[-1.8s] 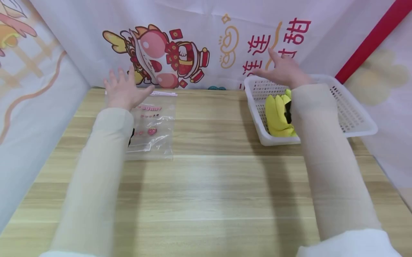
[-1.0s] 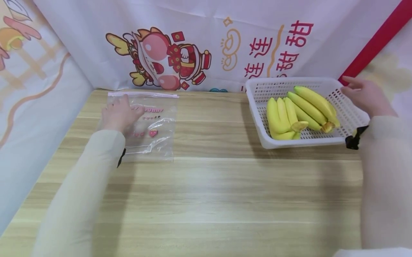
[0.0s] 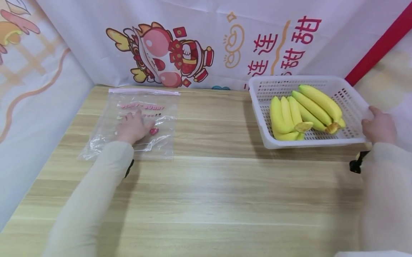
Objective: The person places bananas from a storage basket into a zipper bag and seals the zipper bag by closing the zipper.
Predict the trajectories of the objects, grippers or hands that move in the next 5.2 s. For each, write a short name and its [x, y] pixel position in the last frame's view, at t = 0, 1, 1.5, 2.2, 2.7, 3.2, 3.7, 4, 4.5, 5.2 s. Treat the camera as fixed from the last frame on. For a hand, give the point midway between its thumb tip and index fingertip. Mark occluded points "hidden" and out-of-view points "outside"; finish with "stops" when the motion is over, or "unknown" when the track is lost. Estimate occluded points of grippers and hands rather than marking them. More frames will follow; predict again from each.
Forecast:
clear zipper bag with pink strip: [134, 124] [136, 123] [136, 124] [141, 123] stops
left hand: [145, 115] [148, 123] [148, 124] [149, 131] [146, 120] [147, 121] [149, 122] [151, 122] [155, 120] [163, 127]

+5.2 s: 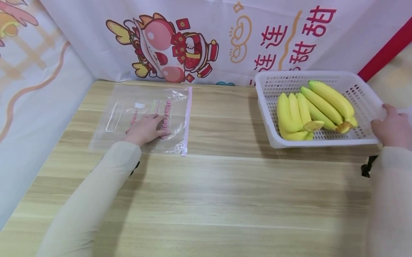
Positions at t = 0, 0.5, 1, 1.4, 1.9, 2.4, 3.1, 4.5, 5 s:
left hand: [165, 124] [176, 115] [187, 125] [189, 126] [186, 127] [179, 118] [177, 114] [168, 113] [167, 112]

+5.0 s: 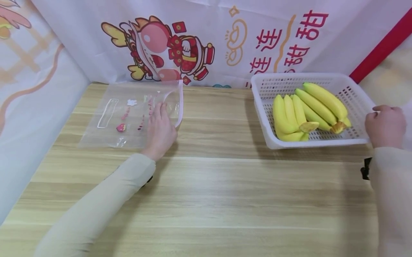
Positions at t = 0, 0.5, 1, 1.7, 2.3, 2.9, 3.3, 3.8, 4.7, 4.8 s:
banana bunch with green tips: [323, 106] [323, 106] [322, 105] [318, 105] [317, 106] [321, 101] [328, 91] [323, 79] [278, 74] [270, 76]
right hand: [372, 112] [344, 108] [333, 113] [325, 114] [327, 110] [335, 104] [344, 95] [335, 81] [290, 73] [282, 75]

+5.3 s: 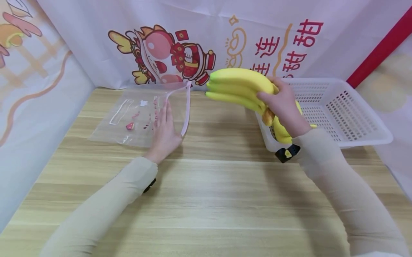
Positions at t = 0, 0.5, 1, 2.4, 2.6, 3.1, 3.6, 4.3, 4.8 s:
clear zipper bag with pink strip: [144, 115] [148, 115] [152, 114] [157, 110] [157, 109] [158, 108] stops
banana bunch with green tips: [241, 89] [225, 97] [213, 107] [207, 104] [206, 101] [204, 98] [202, 95] [200, 94] [196, 96]
left hand: [171, 119] [174, 120] [176, 119] [180, 112] [181, 111] [182, 108] [182, 102] [182, 98] [183, 97]
right hand: [256, 86] [239, 91] [231, 100] [219, 101] [215, 99] [214, 97] [211, 96] [208, 97] [205, 100]

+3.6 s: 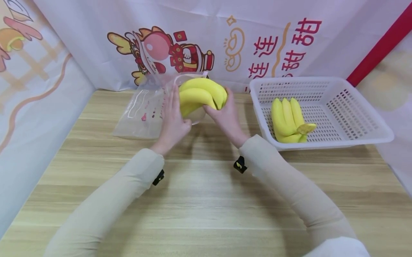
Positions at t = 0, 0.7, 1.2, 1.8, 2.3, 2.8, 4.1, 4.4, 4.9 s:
banana bunch with green tips: [201, 96] [198, 94] [194, 97] [191, 97] [187, 97] [184, 96] [179, 94] stops
left hand: [180, 102] [181, 99] [181, 97] [178, 97] [176, 95] [176, 95] [179, 97] unknown
right hand: [209, 96] [206, 97] [203, 101] [204, 102] [199, 100] [199, 102] [199, 101] [200, 103] [201, 105]

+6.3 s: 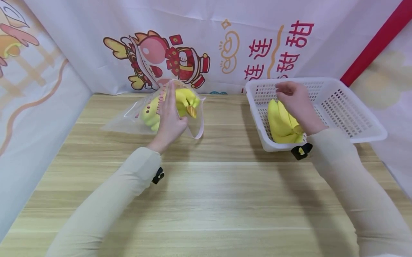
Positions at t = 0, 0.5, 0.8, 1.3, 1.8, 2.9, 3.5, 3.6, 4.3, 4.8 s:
yellow banana bunch: [283, 123] [283, 123] [285, 121] [285, 121] [282, 120] [278, 117] [276, 117] [276, 117] [278, 117] [281, 101]
right hand: [273, 89] [291, 95] [285, 103] [286, 111] [285, 113] [276, 121] [274, 124] [273, 126] [280, 126] [282, 111]

